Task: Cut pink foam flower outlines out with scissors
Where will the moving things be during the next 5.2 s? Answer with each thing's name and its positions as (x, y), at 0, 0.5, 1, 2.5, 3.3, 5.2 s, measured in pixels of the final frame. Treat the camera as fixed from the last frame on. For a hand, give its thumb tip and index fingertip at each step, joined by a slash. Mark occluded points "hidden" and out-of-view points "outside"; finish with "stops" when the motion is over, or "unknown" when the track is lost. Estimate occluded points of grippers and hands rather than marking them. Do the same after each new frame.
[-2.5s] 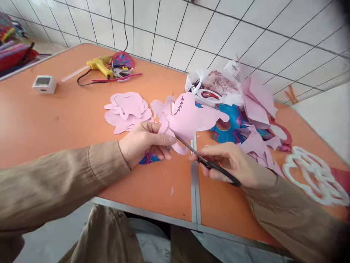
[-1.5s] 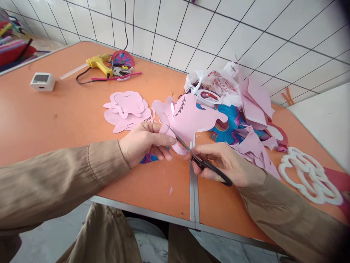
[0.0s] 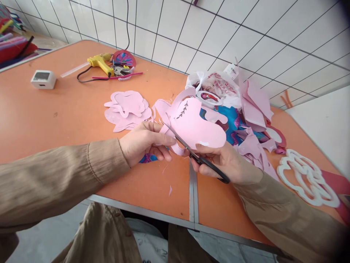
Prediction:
black-handled scissors: (198, 158) (198, 157) (200, 158) (200, 162) (202, 146) (230, 156)
pink foam flower outline: (176, 123) (176, 122) (174, 123) (169, 123) (174, 118) (203, 131)
left hand: (177, 144)/(176, 146) (179, 144)/(177, 146) (180, 143)/(178, 145) (179, 141)/(175, 143) (180, 138)/(170, 140) (212, 149)/(194, 151)
right hand: (190, 169)/(188, 165) (188, 170)/(189, 166) (200, 169)/(184, 162) (193, 173)/(187, 165) (204, 148)/(208, 150) (202, 127)/(200, 129)

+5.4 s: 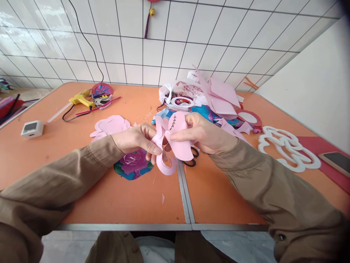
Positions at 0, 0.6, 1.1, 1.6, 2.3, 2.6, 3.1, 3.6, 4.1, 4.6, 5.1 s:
black-handled scissors: (190, 156) (190, 156) (181, 155) (181, 156) (188, 163) (187, 146) (190, 149) (187, 150) (183, 149) (180, 149) (187, 160)
pink foam flower outline: (167, 141) (167, 138) (157, 118) (148, 114) (146, 115) (150, 117) (155, 122) (159, 125) (157, 123) (157, 123) (149, 120)
left hand: (171, 155)/(167, 158) (168, 153)/(166, 153) (166, 130)/(162, 136) (162, 124)/(160, 128) (159, 124)/(158, 128) (161, 128)/(161, 132) (166, 133)/(162, 141) (171, 138)/(164, 145) (171, 138)/(163, 142) (170, 138)/(164, 141) (160, 128)/(159, 133)

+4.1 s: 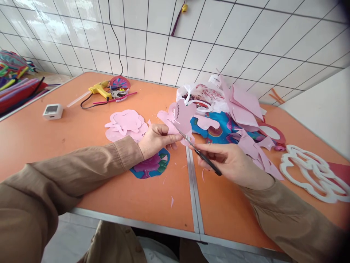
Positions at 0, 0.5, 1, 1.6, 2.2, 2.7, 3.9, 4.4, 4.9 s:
black-handled scissors: (200, 153) (198, 152) (202, 166) (197, 158) (201, 202) stops
pink foam flower outline: (176, 122) (176, 122) (167, 118) (175, 123) (180, 126) (178, 128) (178, 133) stops
left hand: (190, 139)/(179, 143) (189, 139)/(179, 142) (177, 128)/(175, 133) (187, 138)/(181, 140) (188, 143)/(181, 147) (190, 143)/(179, 146) (190, 144)/(180, 144) (189, 145)/(179, 141) (178, 111)/(174, 135)
right hand: (195, 159)/(185, 146) (194, 161)/(183, 146) (200, 169)/(194, 163) (200, 160)/(192, 162) (201, 156)/(204, 160) (180, 128)/(180, 114) (185, 125)/(181, 132) (183, 122)/(177, 130) (180, 120)/(179, 128)

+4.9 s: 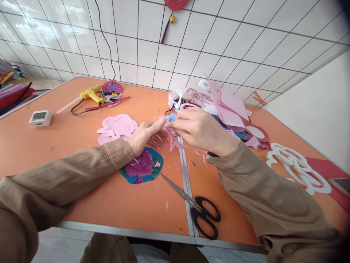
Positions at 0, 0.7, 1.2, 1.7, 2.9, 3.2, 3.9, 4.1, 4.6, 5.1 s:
pink foam flower outline: (172, 134) (170, 130) (166, 127) (181, 120) (169, 122) (170, 123) (169, 129) (164, 127) (164, 123) (171, 114)
left hand: (169, 116)/(167, 138) (166, 124)/(163, 135) (167, 121)/(160, 134) (175, 120)/(168, 135) (161, 107)/(161, 117) (161, 108)/(165, 121) (159, 109)/(167, 119) (158, 106)/(164, 121) (164, 106)/(171, 118) (172, 114)/(168, 116)

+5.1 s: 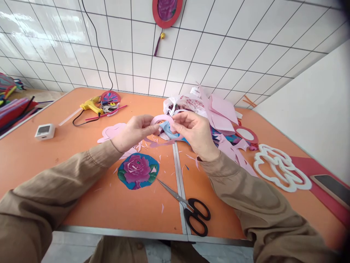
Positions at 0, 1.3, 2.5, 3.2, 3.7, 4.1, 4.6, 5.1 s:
pink foam flower outline: (164, 126) (165, 139) (165, 144) (165, 144) (169, 144) stops
left hand: (165, 126)/(162, 127) (170, 127)/(165, 138) (165, 130)/(163, 140) (170, 132)/(164, 142) (167, 127)/(164, 140) (165, 133)/(163, 141) (163, 133)/(160, 141) (166, 131)/(160, 142)
right hand: (170, 123)/(172, 121) (169, 127)/(172, 137) (168, 129)/(172, 138) (170, 130)/(174, 139) (171, 127)/(177, 137) (174, 124)/(180, 135) (172, 125)/(181, 135) (171, 124)/(178, 134)

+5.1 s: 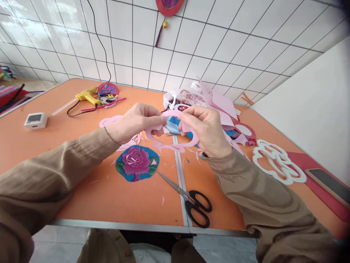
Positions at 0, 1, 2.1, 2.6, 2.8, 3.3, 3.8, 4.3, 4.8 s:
pink foam flower outline: (172, 130) (168, 133) (170, 129) (172, 126) (172, 126) (171, 129) (170, 135) (171, 138) (168, 120)
left hand: (169, 120)/(162, 130) (165, 119)/(159, 129) (167, 109)/(166, 124) (165, 116)/(166, 125) (165, 119)/(167, 126) (169, 114)/(159, 127) (165, 121)/(165, 129) (165, 128)/(159, 133) (159, 114)/(157, 119)
right hand: (174, 111)/(181, 122) (172, 115)/(176, 125) (174, 115)/(182, 124) (176, 111)/(183, 122) (176, 111)/(184, 122) (174, 115)/(182, 124) (171, 120)/(180, 129) (172, 123)/(178, 131) (188, 129)/(192, 137)

